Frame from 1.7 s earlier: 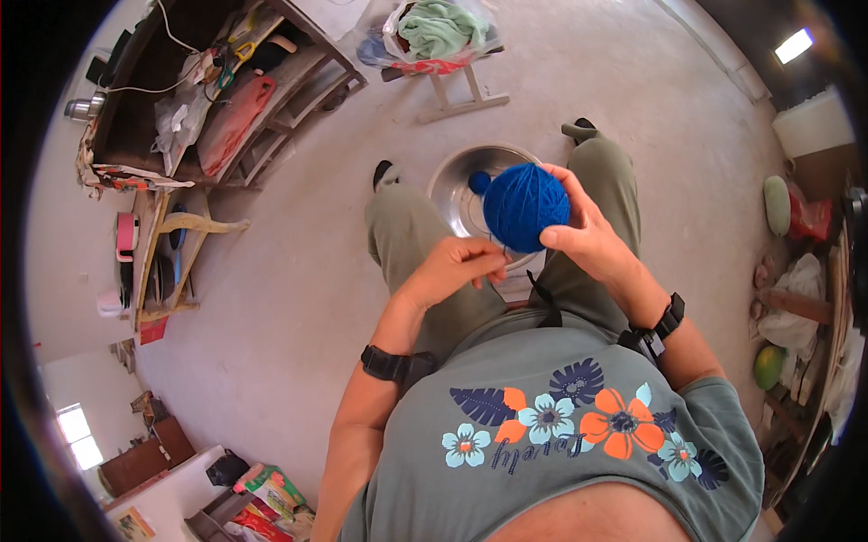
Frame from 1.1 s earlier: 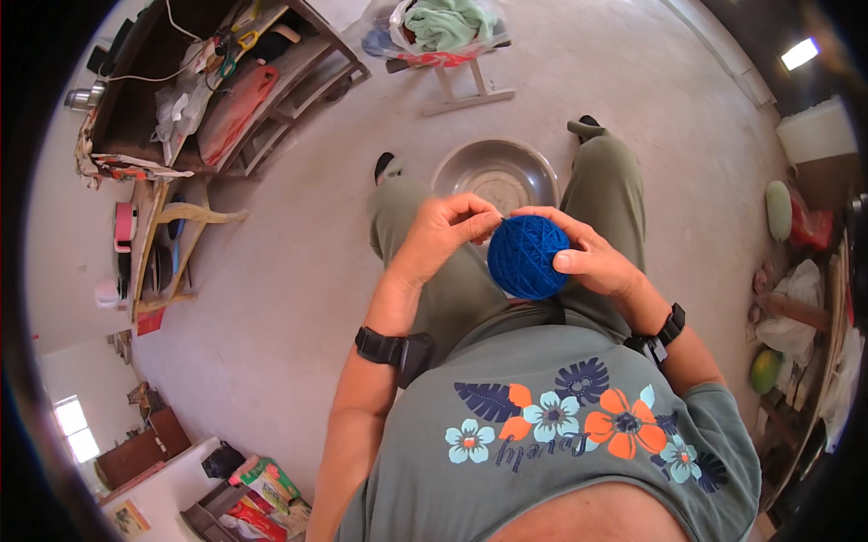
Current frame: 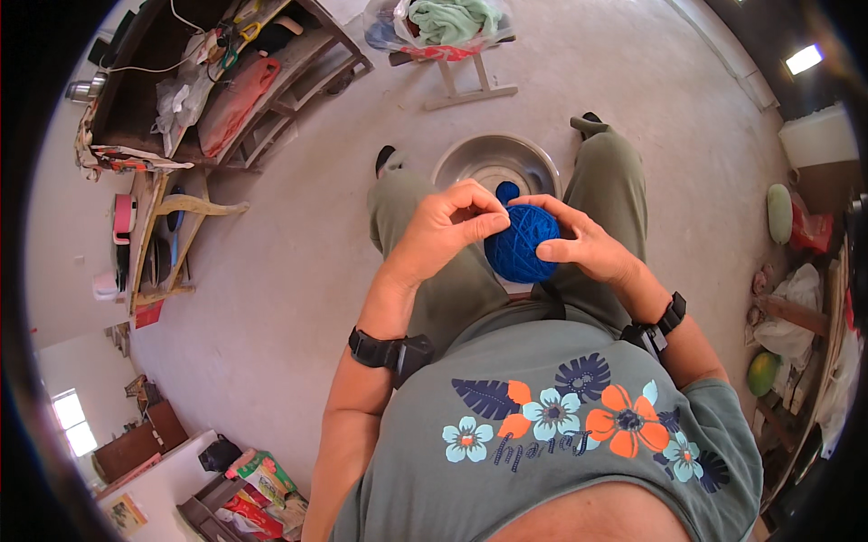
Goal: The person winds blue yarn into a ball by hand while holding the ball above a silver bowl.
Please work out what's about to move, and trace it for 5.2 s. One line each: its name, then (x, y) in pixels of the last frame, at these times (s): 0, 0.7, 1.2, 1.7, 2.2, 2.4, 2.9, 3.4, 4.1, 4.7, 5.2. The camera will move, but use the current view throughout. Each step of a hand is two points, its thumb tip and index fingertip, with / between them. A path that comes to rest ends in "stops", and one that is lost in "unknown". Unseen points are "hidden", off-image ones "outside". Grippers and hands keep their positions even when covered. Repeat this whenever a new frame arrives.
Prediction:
large blue yarn ball: (522, 244) (527, 254) (530, 202) (537, 222) (528, 233) (529, 262) (523, 210) (540, 224) (529, 266) (528, 205) (536, 208)
small blue yarn ball: (507, 192) (515, 180) hidden hidden hidden (513, 211) hidden hidden hidden (486, 227) (483, 212)
left hand: (502, 224)/(501, 223) (489, 210)/(489, 208) (513, 269)/(517, 267) (496, 217)/(504, 217) (502, 260)/(503, 259) (497, 217)/(500, 222) (507, 273)/(512, 272) (497, 223)/(503, 223) (503, 227)/(502, 228) (512, 285)/(517, 279) (504, 239)/(510, 245)
right hand: (537, 250)/(516, 208) (544, 274)/(517, 213) (529, 227)/(536, 166) (569, 243)/(529, 193) (529, 249)/(521, 198) (551, 262)/(515, 218) (529, 228)/(531, 170) (570, 242)/(529, 191) (552, 261)/(509, 221) (530, 224)/(536, 173) (564, 221)/(532, 175)

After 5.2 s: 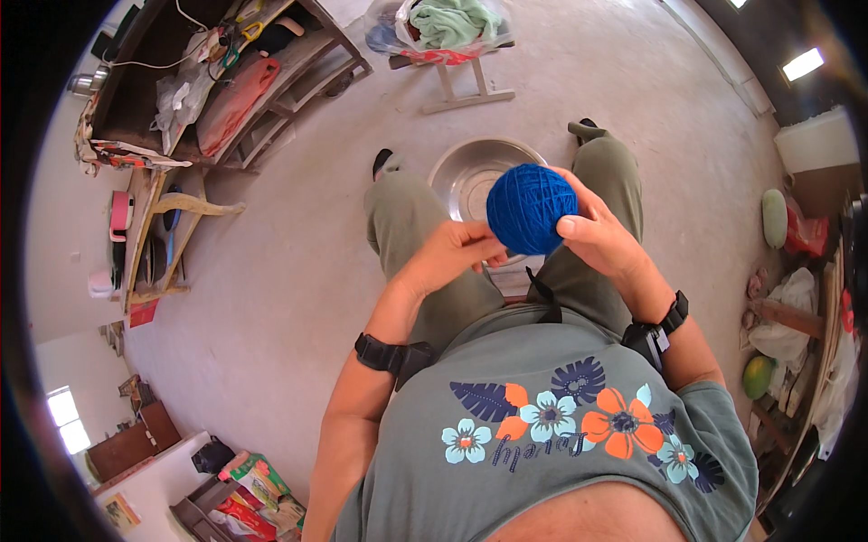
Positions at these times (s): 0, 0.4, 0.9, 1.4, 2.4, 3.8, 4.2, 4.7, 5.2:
large blue yarn ball: (532, 209) (521, 213) (518, 248) (538, 202) (526, 190) (524, 276) (521, 199) (517, 248) (535, 213)
small blue yarn ball: (480, 213) (477, 202) (474, 188) (467, 203) (461, 210) hidden (462, 209) hidden hidden
left hand: (500, 241)/(506, 246) (508, 274)/(508, 276) (499, 215)/(497, 219) (495, 222)/(499, 227) (509, 264)/(513, 268) (494, 233)/(497, 236) (507, 273)/(511, 274) (497, 226)/(495, 228) (486, 216)/(490, 218)
right hand: (560, 221)/(528, 177) (520, 230)/(527, 183) (536, 253)/(514, 214) (565, 228)/(530, 173) (542, 213)/(539, 159) (547, 278)/(508, 235) (535, 217)/(532, 167) (534, 253)/(511, 219) (568, 237)/(530, 177)

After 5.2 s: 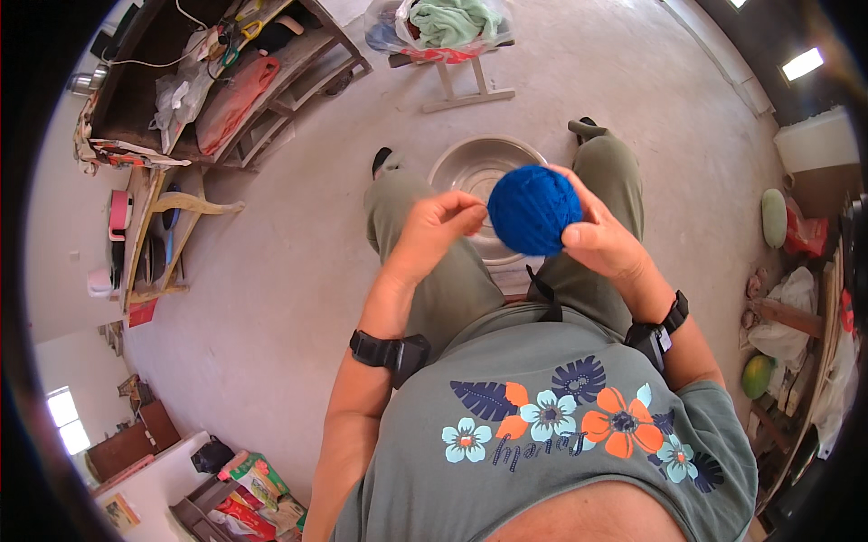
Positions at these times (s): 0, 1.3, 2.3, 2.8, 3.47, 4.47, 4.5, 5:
large blue yarn ball: (534, 210) (467, 168) (463, 154) (464, 158) (471, 155) (462, 148) stops
left hand: (485, 213)/(489, 215) (481, 181)/(469, 154) (472, 156)/(477, 145) (473, 158)/(478, 148) (476, 156)/(477, 148) (462, 147)/(464, 135) stops
right hand: (567, 233)/(529, 175) (437, 224)/(434, 179) (342, 423)/(311, 412) (348, 429)/(326, 424) (357, 479)/(305, 469) (352, 480)/(298, 451) (355, 494)/(299, 469) (370, 382)/(331, 347)

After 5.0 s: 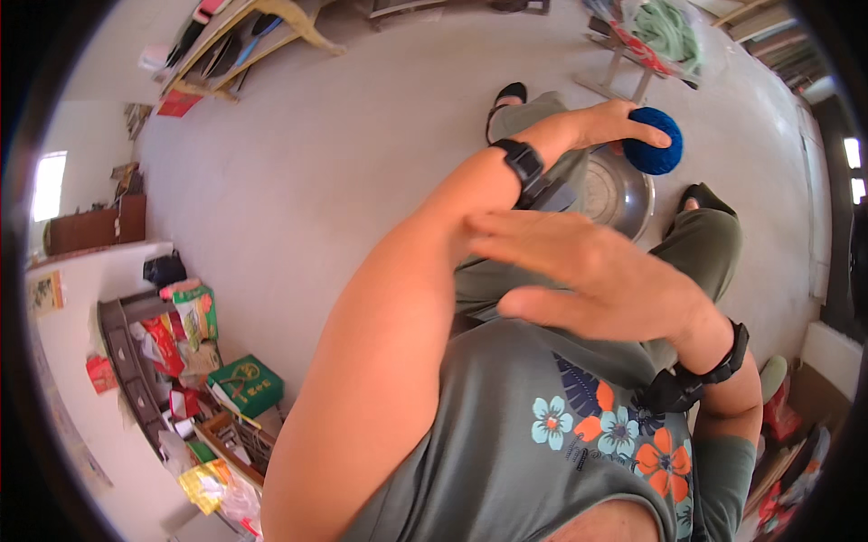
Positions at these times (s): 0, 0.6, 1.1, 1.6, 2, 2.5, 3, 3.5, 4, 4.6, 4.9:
large blue yarn ball: (652, 141) (671, 231) (672, 246) (665, 263) (700, 228) (670, 242) (700, 229) (662, 256) (705, 220) (667, 268) (701, 225)
small blue yarn ball: hidden (623, 176) (623, 176) (623, 179) (623, 182) (653, 179) (622, 182) (623, 183) (624, 183) (630, 196) (633, 202)
left hand: (664, 146)/(659, 139) (676, 259)/(674, 204) (666, 250)/(670, 206) (662, 206)/(662, 204) (642, 225)/(641, 228) (668, 241)/(662, 245) (643, 237)/(637, 244) (669, 232)/(662, 232) (645, 242)/(640, 248) (663, 220)/(659, 222) (644, 240)/(640, 247)
right hand: (516, 307)/(485, 238) (695, 262)/(691, 221) (689, 262)/(670, 220) (690, 274)/(660, 231) (714, 259)/(699, 201) (675, 254)/(670, 210) (717, 256)/(699, 206) (674, 264)/(662, 221) (726, 246)/(708, 198) (690, 279)/(661, 228) (726, 253)/(702, 201)

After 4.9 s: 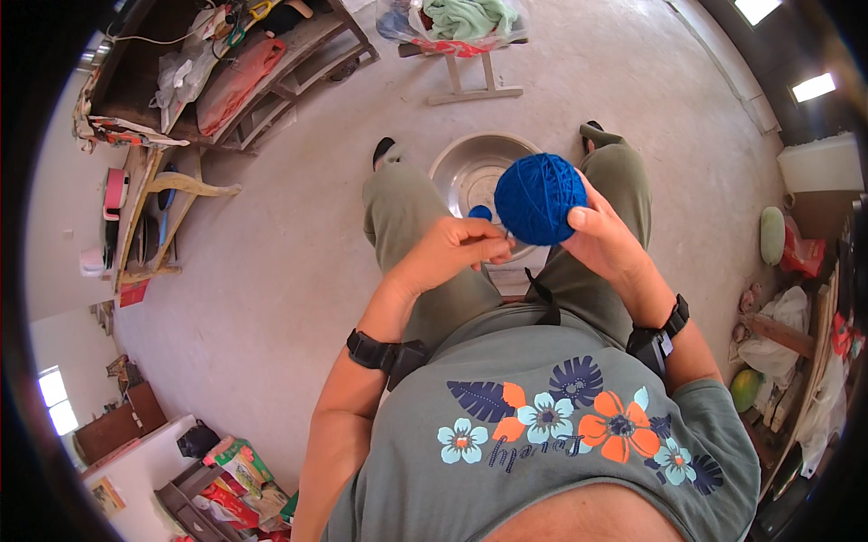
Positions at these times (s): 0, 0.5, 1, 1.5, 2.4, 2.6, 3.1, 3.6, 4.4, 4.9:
large blue yarn ball: (540, 199) (521, 261) (536, 202) (523, 246) (529, 212) (520, 257) (541, 193) (522, 257) (529, 201) (532, 279)
small blue yarn ball: (480, 214) (500, 218) (492, 198) (517, 181) (509, 205) (507, 211) (505, 234) (499, 211) (487, 172) (516, 178)
left hand: (502, 244)/(506, 250) (499, 249)/(499, 250) (501, 243)/(508, 245) (501, 264)/(500, 260) (505, 275)/(510, 271) (497, 252)/(494, 249) (506, 255)/(513, 255) (497, 257)/(498, 254) (516, 271)/(519, 269) (496, 238)/(498, 235)
right hand: (572, 213)/(539, 169) (528, 272)/(512, 223) (566, 210)/(538, 172) (522, 254)/(515, 211) (531, 229)/(538, 177) (531, 267)/(511, 221) (575, 204)/(545, 162) (526, 266)/(514, 221) (545, 208)/(537, 176) (553, 280)/(513, 241)

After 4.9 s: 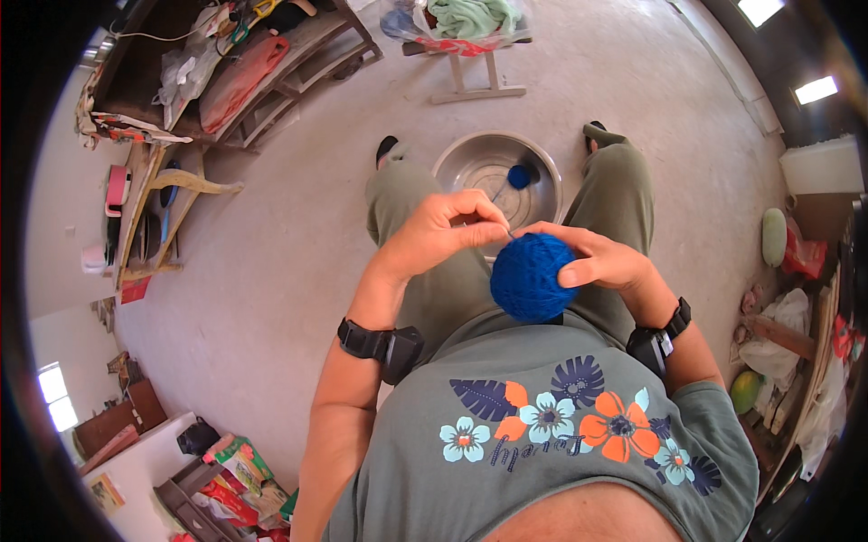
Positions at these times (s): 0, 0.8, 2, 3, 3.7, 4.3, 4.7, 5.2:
large blue yarn ball: (534, 276) (529, 239) (527, 250) (555, 185) (529, 267) (546, 187) (531, 236) (540, 273)
small blue yarn ball: (518, 176) hidden (498, 171) hidden (512, 193) hidden hidden hidden
left hand: (499, 235)/(501, 232) (502, 257)/(504, 253) (501, 229)/(498, 228) (504, 233)/(510, 235) (504, 231)/(503, 229) (518, 256)/(523, 257) (503, 257)/(502, 258) (500, 235)/(503, 232)
right hand: (555, 277)/(515, 239) (533, 249)/(526, 204) (541, 244)/(517, 218) (596, 194)/(542, 166) (545, 276)/(514, 229) (575, 196)/(545, 161) (534, 253)/(531, 204) (565, 267)/(517, 234)

